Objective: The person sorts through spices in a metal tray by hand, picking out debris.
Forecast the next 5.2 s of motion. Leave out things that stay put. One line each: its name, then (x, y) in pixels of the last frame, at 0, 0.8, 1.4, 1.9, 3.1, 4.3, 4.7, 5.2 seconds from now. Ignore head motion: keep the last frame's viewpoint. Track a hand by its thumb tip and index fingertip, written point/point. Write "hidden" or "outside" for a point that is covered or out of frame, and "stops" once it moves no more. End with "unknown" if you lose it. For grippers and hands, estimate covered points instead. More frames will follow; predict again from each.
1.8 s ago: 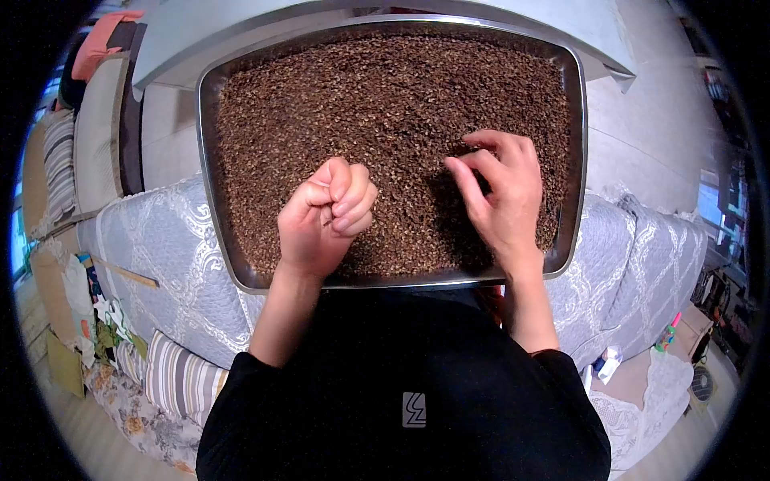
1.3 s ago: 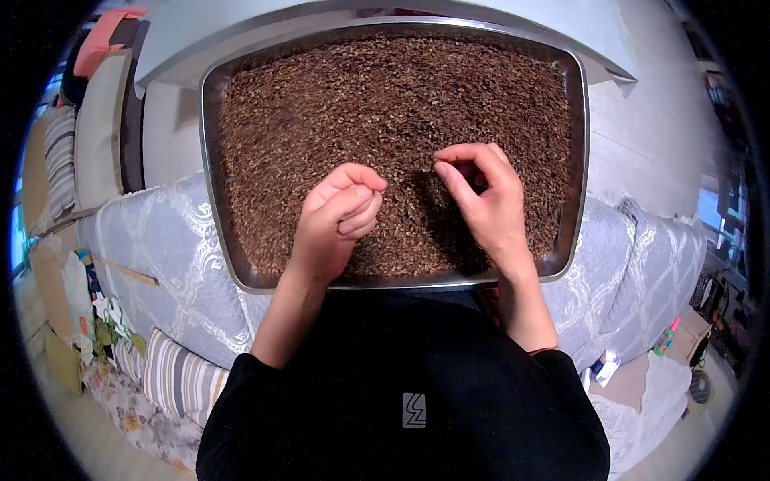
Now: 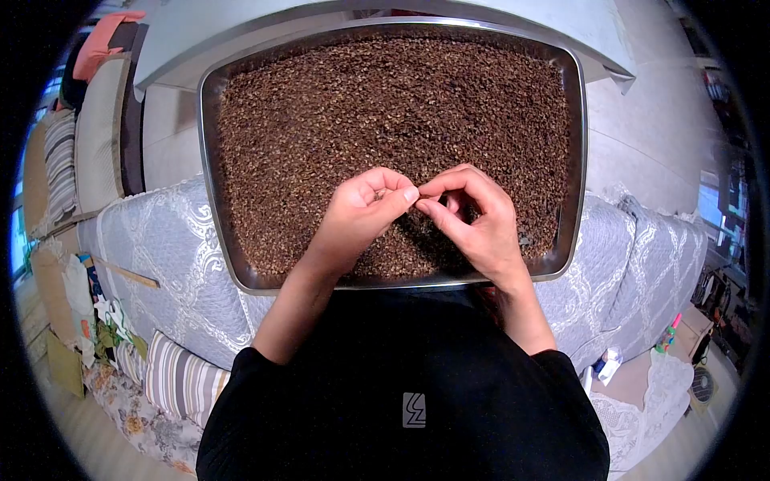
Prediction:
bunch of dried spice stems and debris: (378, 196) (383, 191) hidden hidden hidden (338, 230) (334, 221) hidden
left hand: (412, 190)/(414, 194) (396, 193)/(404, 191) (419, 212)/(425, 219) (412, 209)/(422, 214) (408, 206)/(411, 203) (347, 206)/(354, 201) (345, 191)/(354, 194) (405, 189)/(414, 186)
right hand: (425, 204)/(431, 192) (444, 191)/(444, 174) (433, 208)/(424, 203) (440, 193)/(427, 187) (415, 219)/(412, 218) (420, 161)/(416, 151) (436, 177)/(437, 169) (418, 190)/(414, 176)

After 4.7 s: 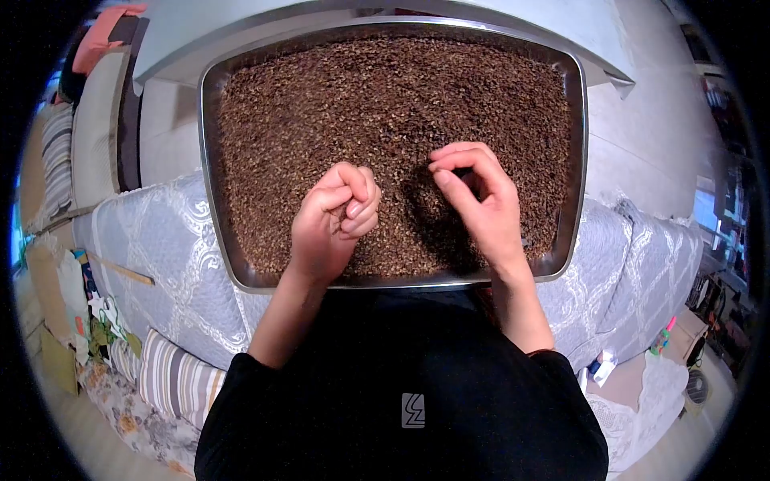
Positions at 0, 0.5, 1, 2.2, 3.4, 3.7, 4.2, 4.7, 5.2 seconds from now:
bunch of dried spice stems and debris: (338, 219) hidden hidden hidden (335, 205) (338, 209) (373, 194) (375, 195) (359, 192)
left hand: (351, 188)/(359, 192) (410, 188)/(418, 185) (416, 207)/(420, 214) (331, 166)/(349, 185) (328, 174)/(346, 182) (345, 176)/(359, 185) (417, 189)/(417, 182) (411, 192)/(415, 192) (400, 187)/(395, 192)
right hand: (440, 176)/(442, 168) (423, 189)/(419, 175) (430, 211)/(423, 201) (448, 212)/(454, 204) (419, 188)/(423, 174) (440, 192)/(445, 185) (436, 192)/(442, 183) (423, 202)/(431, 185) (432, 202)/(434, 176)

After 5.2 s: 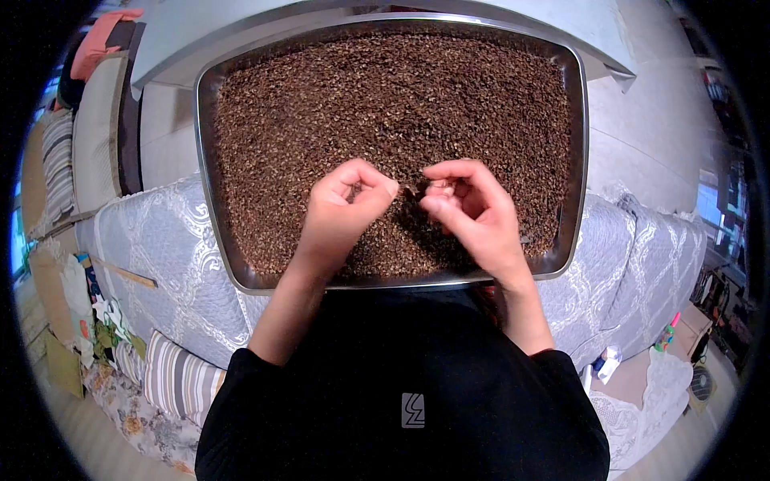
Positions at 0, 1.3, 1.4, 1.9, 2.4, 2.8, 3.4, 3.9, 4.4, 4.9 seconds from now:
bunch of dried spice stems and debris: (354, 192) hidden hidden hidden (347, 220) hidden hidden hidden hidden hidden
left hand: (395, 187)/(390, 191) (391, 174)/(413, 173) (402, 179)/(421, 177) (321, 181)/(322, 208) (353, 192)/(361, 211) (427, 206)/(446, 207) (413, 228)/(413, 233) (325, 201)/(333, 220) (354, 179)/(369, 190) (409, 188)/(416, 174)
right hand: (427, 201)/(429, 175) (425, 191)/(424, 183) (420, 190)/(418, 186) (418, 222)/(422, 213) (454, 193)/(457, 189) (469, 182)/(447, 177) (453, 198)/(453, 190) (421, 188)/(419, 181) (435, 183)/(433, 177) (423, 189)/(431, 173)

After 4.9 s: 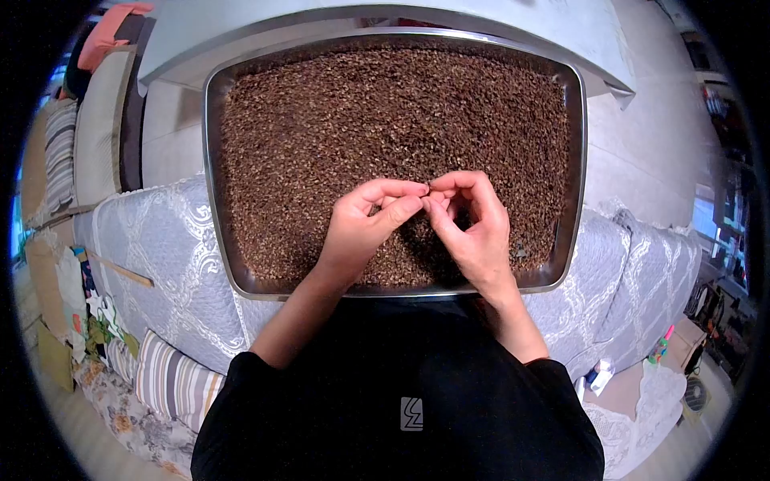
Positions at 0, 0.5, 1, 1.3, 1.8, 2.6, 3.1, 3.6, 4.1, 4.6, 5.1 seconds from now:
bunch of dried spice stems and debris: hidden hidden (335, 213) (326, 214) (344, 219) (371, 227) (365, 222) (359, 217) (353, 212) hidden hidden
left hand: (414, 200)/(421, 187) (373, 179)/(384, 184) (329, 194)/(338, 195) (328, 169)/(336, 194) (409, 199)/(419, 204) (376, 186)/(393, 191) (382, 186)/(394, 204) (415, 189)/(426, 185) (358, 177)/(373, 178) (352, 181)/(374, 170) (379, 187)/(401, 180)
right hand: (427, 202)/(436, 186) (435, 211)/(439, 201) (412, 205)/(413, 202) (426, 201)/(425, 194) (421, 206)/(411, 183) (505, 131)/(509, 120) (470, 154)/(475, 153) (431, 203)/(435, 192) (493, 136)/(498, 125) (450, 164)/(462, 157) (448, 176)/(454, 171)

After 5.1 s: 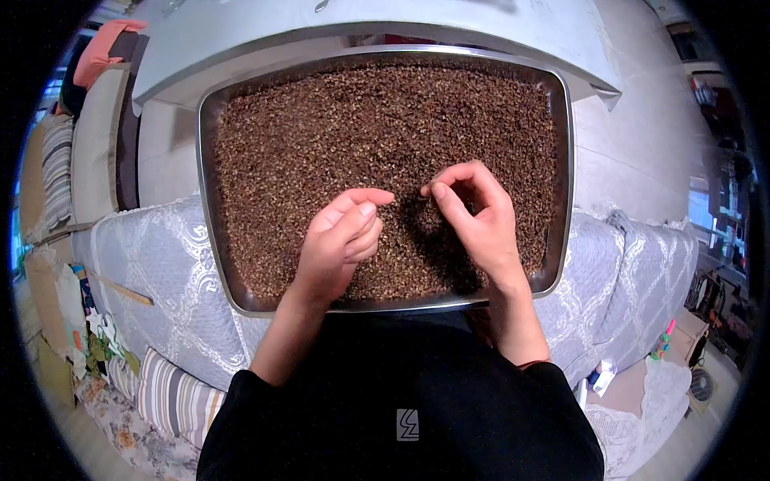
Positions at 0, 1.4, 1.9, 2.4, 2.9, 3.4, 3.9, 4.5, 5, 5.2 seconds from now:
bunch of dried spice stems and debris: hidden hidden hidden (360, 239) (331, 234) (332, 238) hidden hidden hidden hidden
left hand: (367, 205)/(388, 198) (390, 207)/(388, 208) (389, 203)/(383, 205) (368, 207)/(380, 216) (334, 197)/(353, 182) (337, 196)/(355, 207) (412, 219)/(417, 205) (326, 189)/(352, 201) (337, 200)/(361, 212) (350, 199)/(369, 212)
right hand: (434, 191)/(440, 186) (414, 235)/(416, 236) (405, 222)/(410, 218) (441, 216)/(431, 210) (469, 211)/(471, 199) (448, 197)/(453, 195) (423, 225)/(425, 217) (445, 244)/(454, 233) (438, 209)/(440, 199) (446, 209)/(449, 206)

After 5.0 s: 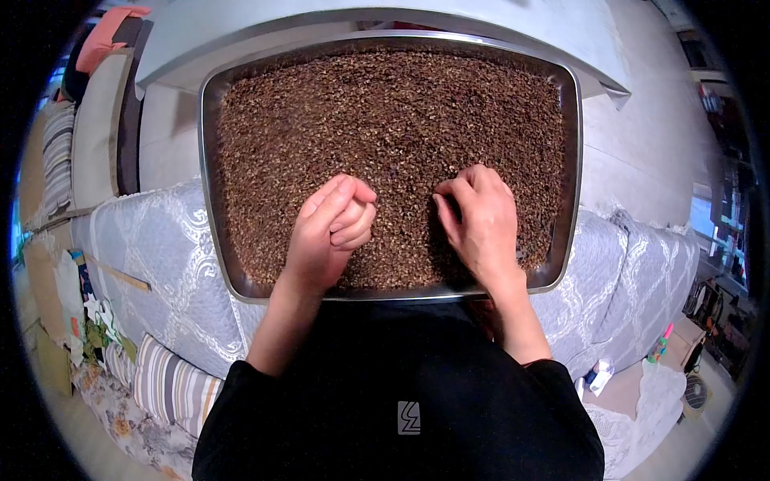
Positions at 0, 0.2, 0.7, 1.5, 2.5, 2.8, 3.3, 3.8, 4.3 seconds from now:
bunch of dried spice stems and debris: hidden hidden hidden hidden (365, 228) (347, 232) (351, 234) hidden hidden
left hand: (343, 183)/(367, 196) (356, 183)/(376, 196) (417, 208)/(420, 211) (408, 196)/(426, 213) (382, 196)/(391, 214) (351, 205)/(357, 216) (358, 199)/(357, 219) (392, 195)/(397, 221) (419, 208)/(426, 205)
right hand: (446, 196)/(448, 187) (454, 197)/(457, 194) (439, 205)/(435, 203) (453, 196)/(444, 195) (465, 198)/(462, 195) (485, 194)/(486, 188) (452, 197)/(458, 190) (469, 193)/(467, 188) (437, 209)/(429, 207)

